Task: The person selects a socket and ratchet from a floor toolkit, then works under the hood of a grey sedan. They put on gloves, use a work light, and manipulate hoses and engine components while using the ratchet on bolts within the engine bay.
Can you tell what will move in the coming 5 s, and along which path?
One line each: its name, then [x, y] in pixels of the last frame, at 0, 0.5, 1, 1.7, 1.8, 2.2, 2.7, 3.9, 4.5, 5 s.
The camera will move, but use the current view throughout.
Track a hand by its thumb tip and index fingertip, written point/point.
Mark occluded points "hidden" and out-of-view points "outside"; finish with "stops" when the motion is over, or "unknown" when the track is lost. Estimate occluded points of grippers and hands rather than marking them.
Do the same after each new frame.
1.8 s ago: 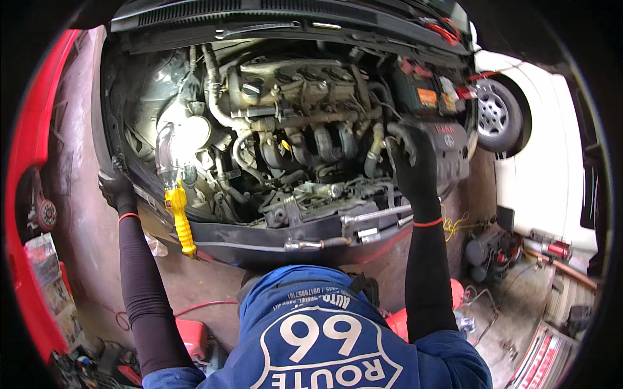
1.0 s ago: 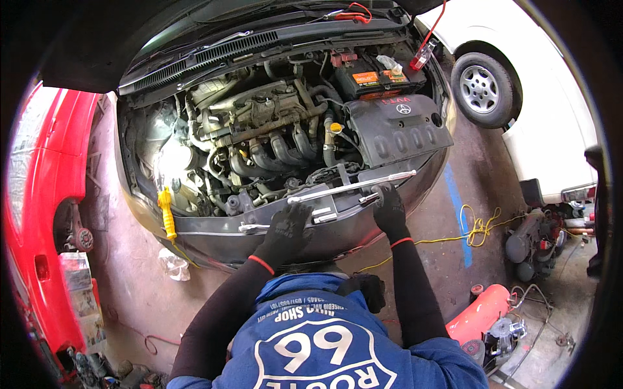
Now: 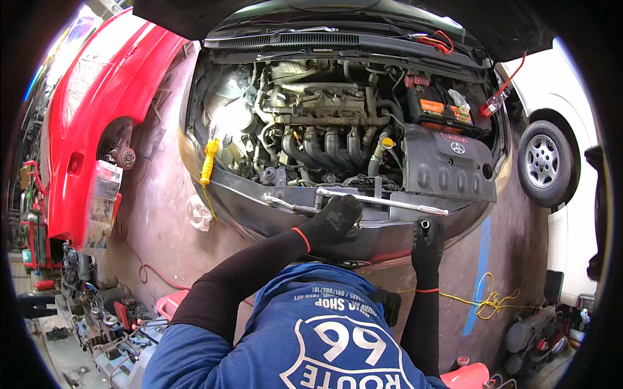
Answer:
ratchet with yellow and black handle: [297, 208] [297, 208] [297, 208] [297, 208] [297, 208] [297, 208] [297, 208] [283, 171] [295, 78] [306, 84]
long chrome socket extension: [424, 226] [341, 206] [272, 171] [277, 77] [282, 79] [289, 88] [283, 87] [255, 89] hidden hidden
left hand: [359, 229]/[358, 212] [311, 175]/[318, 177] [280, 168]/[288, 172] [209, 121]/[190, 112] [206, 120]/[187, 111] [199, 118]/[185, 112] [199, 117]/[183, 110] [208, 128]/[209, 121] [279, 86]/[279, 84] [297, 83]/[301, 76]
right hand: [419, 227]/[423, 223] [380, 223]/[381, 216] [316, 184]/[322, 184] [298, 77]/[303, 77] [303, 79]/[307, 80] [299, 89]/[307, 89] [292, 90]/[309, 89] [283, 183]/[289, 173] [305, 85]/[298, 74] [305, 88]/[299, 79]

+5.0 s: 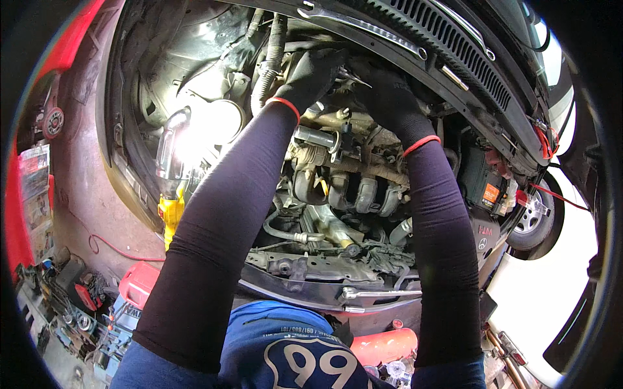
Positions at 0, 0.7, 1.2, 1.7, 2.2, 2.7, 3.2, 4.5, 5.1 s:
ratchet with yellow and black handle: [366, 84] [377, 89] [376, 87] [383, 78] [392, 67] [383, 71] [376, 88] [384, 66] [365, 97]
left hand: [339, 61]/[350, 49] [348, 60]/[345, 57] [347, 67]/[354, 53] [346, 66]/[344, 49] [350, 56]/[347, 49] [347, 60]/[341, 56] [349, 59]/[341, 60] [345, 59]/[333, 58] [345, 60]/[338, 58]
right hand: [359, 88]/[352, 61] [373, 105]/[384, 88] [375, 96]/[382, 88] [385, 87]/[393, 84] [392, 76]/[403, 69] [383, 76]/[385, 68] [375, 101]/[383, 92] [386, 68]/[387, 51] [360, 118]/[374, 95]

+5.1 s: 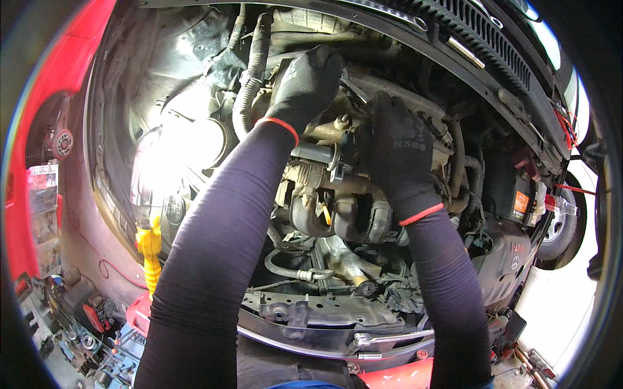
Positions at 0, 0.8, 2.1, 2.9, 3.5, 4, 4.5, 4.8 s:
ratchet with yellow and black handle: [366, 99] [336, 120] [341, 122] [357, 49] [387, 89] [386, 83] [375, 61] [370, 65]
right hand: [362, 125]/[375, 94] [336, 160]/[357, 130] [343, 165]/[367, 125] [393, 63]/[393, 46] [410, 106]/[404, 83] [377, 93]/[377, 68] [396, 69]/[395, 51] [372, 69]/[375, 52]

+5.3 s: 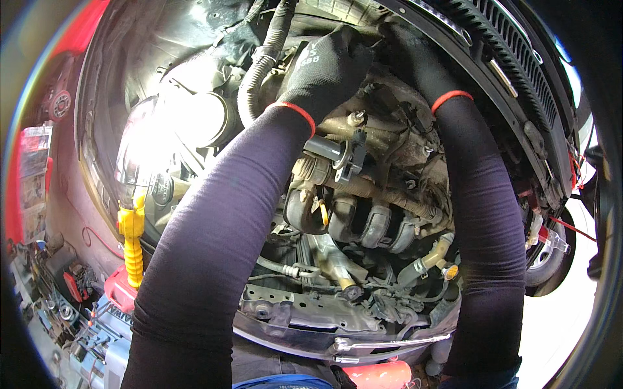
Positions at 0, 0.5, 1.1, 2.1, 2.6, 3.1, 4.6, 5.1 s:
ratchet with yellow and black handle: [380, 43] [391, 64] [403, 89] [399, 109] [396, 105] [393, 101] [434, 178] [371, 362]
left hand: [364, 51]/[353, 50] [366, 50]/[354, 46] [366, 51]/[353, 46] [362, 41]/[351, 41] [360, 46]/[350, 38] [362, 38]/[350, 32] [364, 84]/[371, 58] [352, 52]/[342, 31]
right hand: [398, 49]/[399, 45] [392, 50]/[388, 37] [400, 58]/[396, 49] [392, 57]/[394, 49] [385, 46]/[383, 35] [389, 63]/[390, 58] [436, 216]/[430, 187] [375, 368]/[377, 356]

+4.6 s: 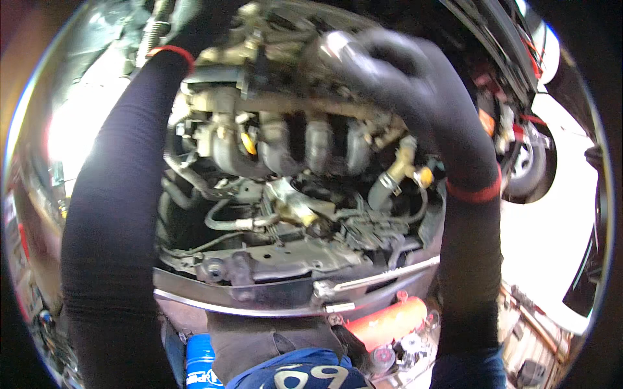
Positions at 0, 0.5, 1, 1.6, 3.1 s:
ratchet with yellow and black handle: [355, 64] [375, 304] [370, 292] [377, 289] [377, 289]
long chrome socket extension: hidden hidden [215, 8] [213, 15] [235, 22]
left hand: [261, 13]/outside outside outside outside outside
right hand: [363, 91]/[347, 67] [378, 310]/[375, 296] [367, 305]/[373, 286] [468, 259]/[456, 244] [463, 251]/[453, 237]

